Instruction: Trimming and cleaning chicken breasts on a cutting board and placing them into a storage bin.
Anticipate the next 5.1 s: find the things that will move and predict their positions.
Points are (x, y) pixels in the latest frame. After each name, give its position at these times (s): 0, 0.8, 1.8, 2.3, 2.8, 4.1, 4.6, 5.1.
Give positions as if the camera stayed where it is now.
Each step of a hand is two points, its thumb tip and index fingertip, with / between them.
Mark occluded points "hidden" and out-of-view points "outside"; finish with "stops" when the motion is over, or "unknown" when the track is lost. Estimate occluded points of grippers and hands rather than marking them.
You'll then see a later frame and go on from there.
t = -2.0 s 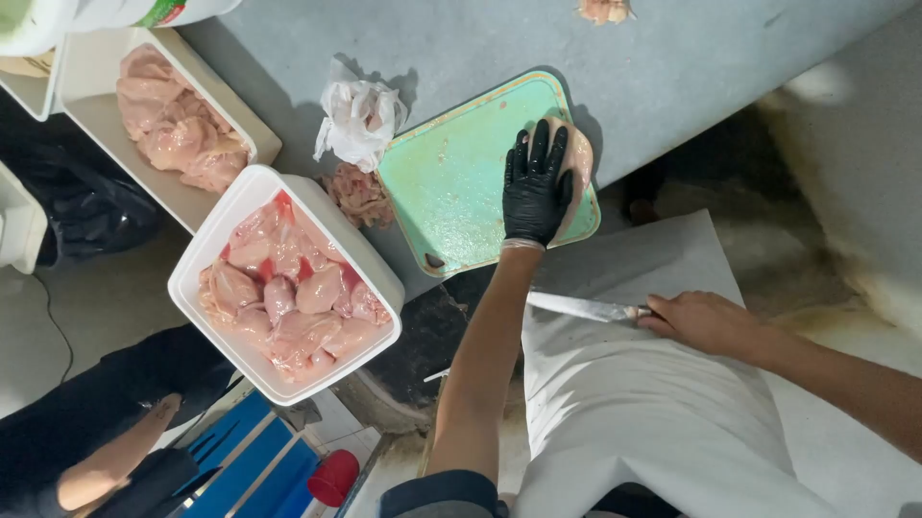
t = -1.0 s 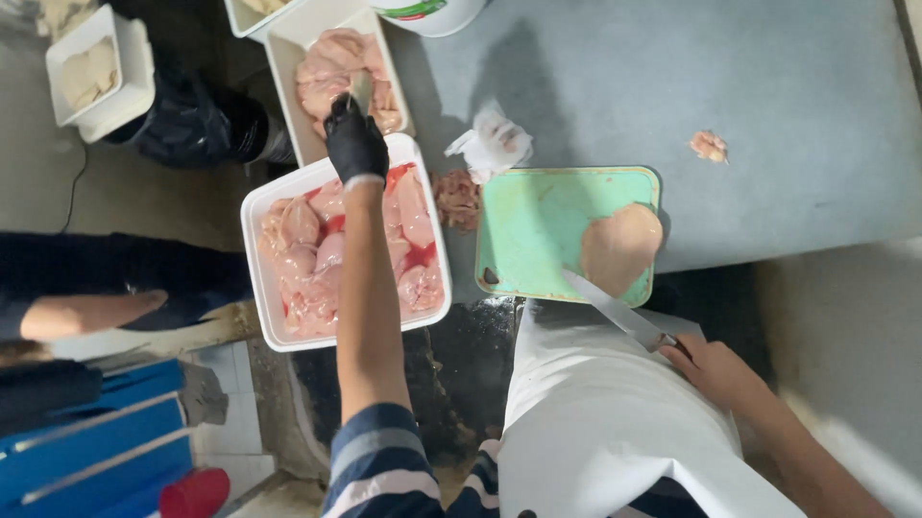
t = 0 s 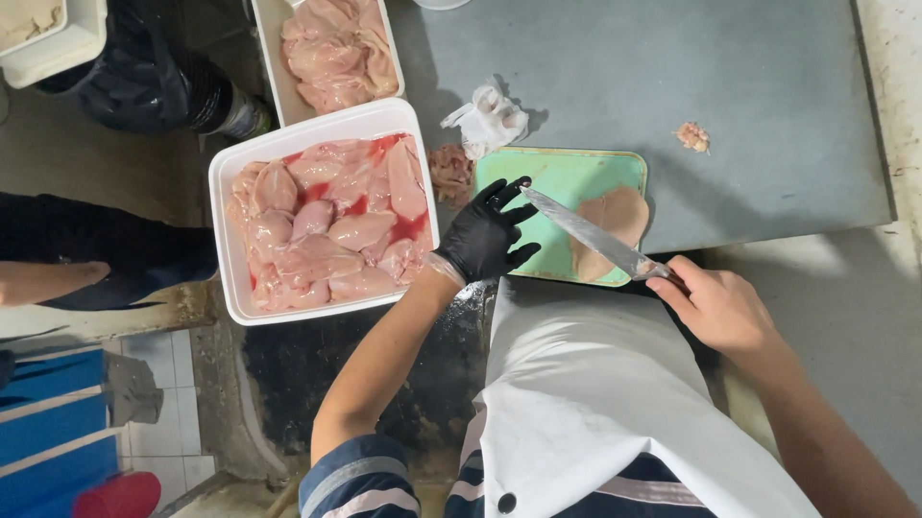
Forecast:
large kitchen knife: (614, 250) (738, 213) (682, 242) (670, 256) (666, 261) (645, 253) (632, 264) (630, 268)
left hand: (535, 244)/(507, 245) (670, 192)/(652, 186) (617, 249)/(623, 214) (619, 249)/(626, 207) (595, 254)/(619, 210) (624, 255)/(629, 208) stops
right hand: (658, 282)/(680, 292) (754, 246)/(755, 279) (706, 271)/(711, 295) (689, 286)/(695, 304) (691, 292)/(694, 309) (662, 267)/(660, 278) (650, 274)/(652, 285) (651, 277)/(654, 285)

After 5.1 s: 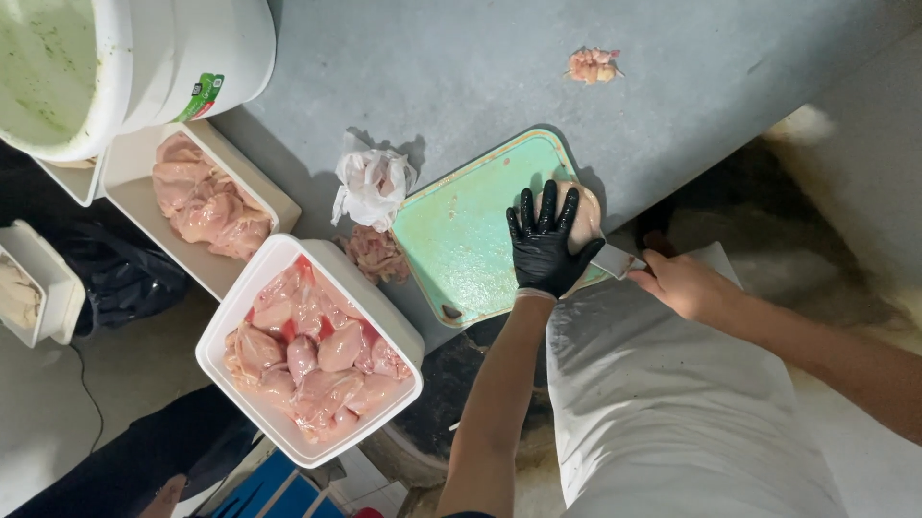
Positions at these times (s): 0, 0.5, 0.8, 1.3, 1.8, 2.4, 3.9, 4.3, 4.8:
large kitchen knife: (608, 258) (600, 253) (600, 255) (586, 257) (588, 260) (595, 274) (572, 265) (545, 274) (619, 320)
raw chicken breast: (575, 219) (566, 217) (565, 213) (553, 209) (554, 211) (556, 213) (551, 224) stops
thin chicken slice: hidden hidden hidden hidden hidden hidden (498, 256) (491, 256) (409, 310)
left hand: (602, 246)/(575, 191) (593, 246)/(560, 204) (585, 244)/(562, 207) (577, 242)/(548, 202) (580, 247)/(550, 204) (586, 253)/(551, 208) (466, 259)/(452, 250) (469, 255)/(459, 249) (395, 313)/(398, 302)
right hand: (632, 268)/(648, 255) (622, 265)/(637, 249) (628, 275)/(644, 261) (607, 270)/(623, 259) (609, 270)/(625, 270) (621, 281)/(638, 284) (610, 293)/(631, 292) (576, 304)/(593, 303) (663, 351)/(695, 342)

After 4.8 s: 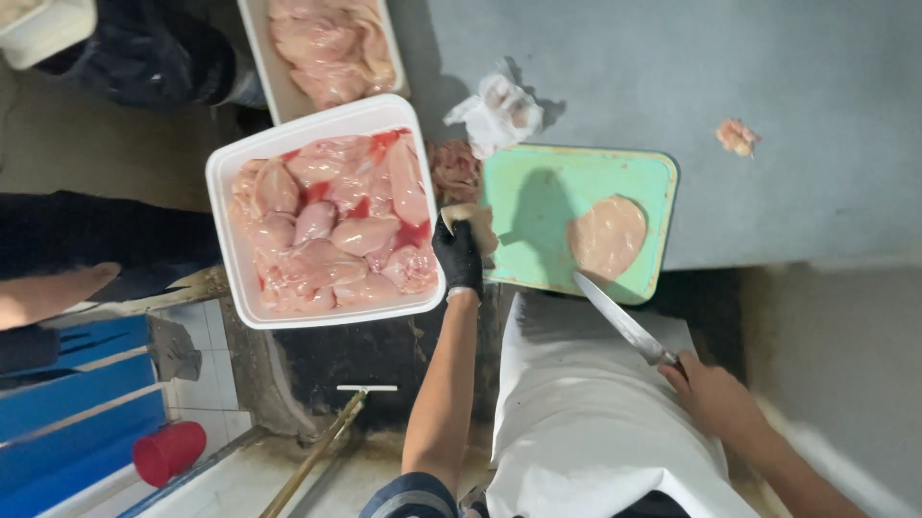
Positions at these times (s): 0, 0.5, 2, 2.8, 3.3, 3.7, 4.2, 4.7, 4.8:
large kitchen knife: (634, 332) (652, 282) (707, 258) (633, 284) (621, 286) (605, 278) (597, 288) (588, 292) (588, 285)
thin chicken slice: (473, 227) (247, 13) hidden hidden hidden hidden hidden hidden hidden
left hand: (461, 222)/(465, 216) (306, 26)/outside (591, 238)/(581, 234) (594, 248)/(589, 213) (592, 250)/(578, 210) (592, 253)/(577, 212) (590, 257)/(575, 216) (585, 253)/(567, 214) (586, 252)/(567, 213)
right hand: (661, 371)/(685, 378) (678, 329)/(698, 345) (722, 309)/(740, 337) (652, 321)/(669, 341) (639, 325)/(651, 342) (618, 315)/(621, 331) (613, 321)/(615, 341) (600, 323)/(606, 341) (602, 314)/(607, 336)

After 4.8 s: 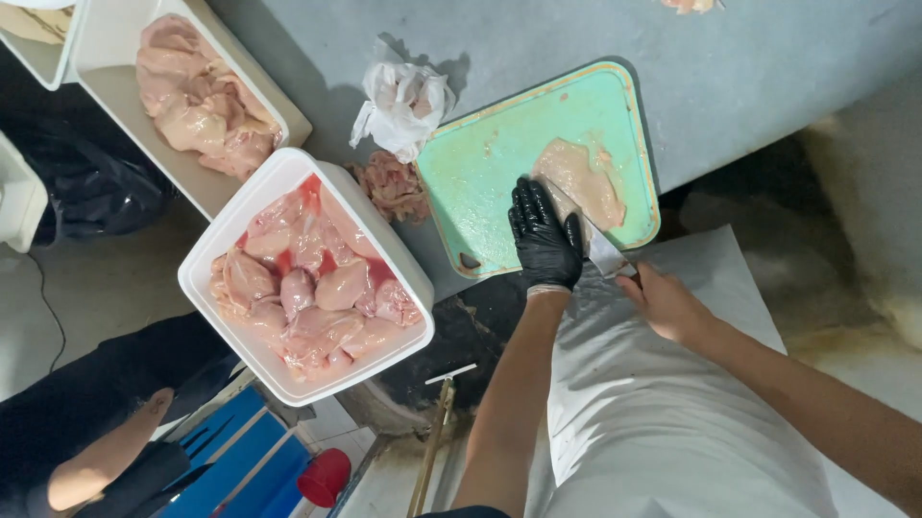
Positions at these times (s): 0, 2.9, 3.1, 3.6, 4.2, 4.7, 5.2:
large kitchen knife: (596, 242) (600, 241) (599, 239) (553, 270) (617, 256) (565, 232) (671, 203)
raw chicken breast: (581, 184) (571, 201) (572, 201) (572, 195) (572, 189) (572, 189) (594, 185)
small chicken strip: hidden hidden hidden hidden (491, 187) (452, 214) hidden
left hand: (574, 216)/(534, 182) (569, 224)/(534, 183) (570, 224)/(535, 183) (552, 204)/(518, 171) (487, 203)/(472, 197) (438, 209)/(458, 206) (588, 168)/(549, 138)
right hand: (623, 271)/(640, 289) (602, 251)/(611, 236) (598, 248)/(612, 241) (587, 296)/(600, 289) (655, 298)/(686, 309) (590, 264)/(608, 262) (714, 249)/(748, 252)

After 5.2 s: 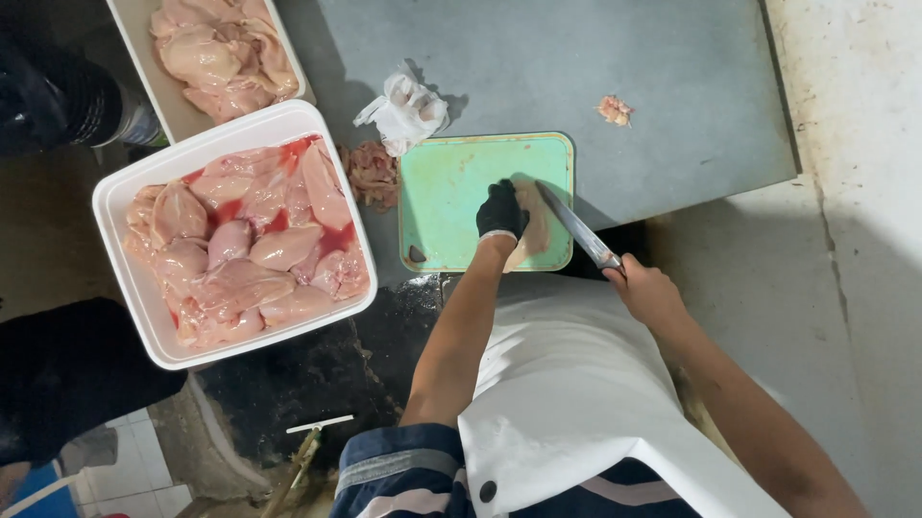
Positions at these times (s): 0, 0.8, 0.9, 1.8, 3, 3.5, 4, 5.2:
large kitchen knife: (583, 236) (574, 228) (574, 227) (570, 231) (589, 210) (624, 203) (629, 195) (604, 212)
raw chicken breast: (527, 223) (501, 229) (486, 226) (314, 134) hidden hidden hidden hidden
small chicken fat scrap: hidden hidden hidden (526, 192) (556, 162) (604, 124) hidden hidden
left hand: (526, 209)/(503, 180) (478, 210)/(475, 206) (453, 209)/(452, 214) (276, 108)/(270, 104) (434, 199)/(425, 188) (382, 208)/(365, 188) (357, 245)/(336, 229) (338, 196)/(312, 194)
right hand: (606, 273)/(626, 282) (599, 266)/(612, 275) (598, 266)/(611, 276) (585, 270)/(600, 283) (607, 259)/(611, 236) (638, 244)/(646, 229) (646, 238)/(658, 224) (635, 254)/(643, 241)

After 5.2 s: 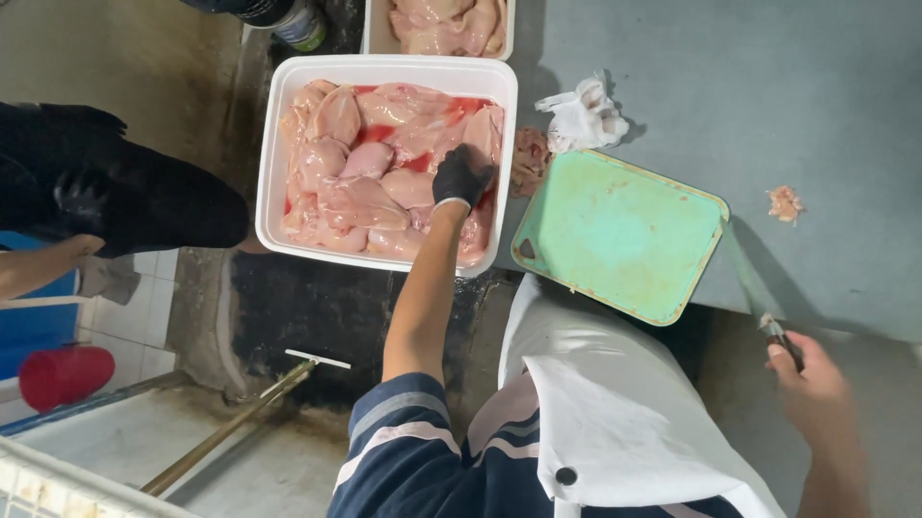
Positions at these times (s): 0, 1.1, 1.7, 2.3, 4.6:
large kitchen knife: (758, 295) (734, 301) (728, 298) (727, 297) (692, 284)
plump raw chicken breast: (480, 141) (561, 166) (617, 257) (626, 233) (604, 234)
left hand: (493, 166)/(467, 154) (552, 179)/(550, 170) (601, 239)/(612, 232) (607, 225)/(596, 203) (583, 263)/(595, 245)
right hand: (779, 348)/(783, 340) (760, 356)/(762, 343) (757, 351)/(751, 341) (754, 352)/(742, 346) (699, 341)/(712, 327)

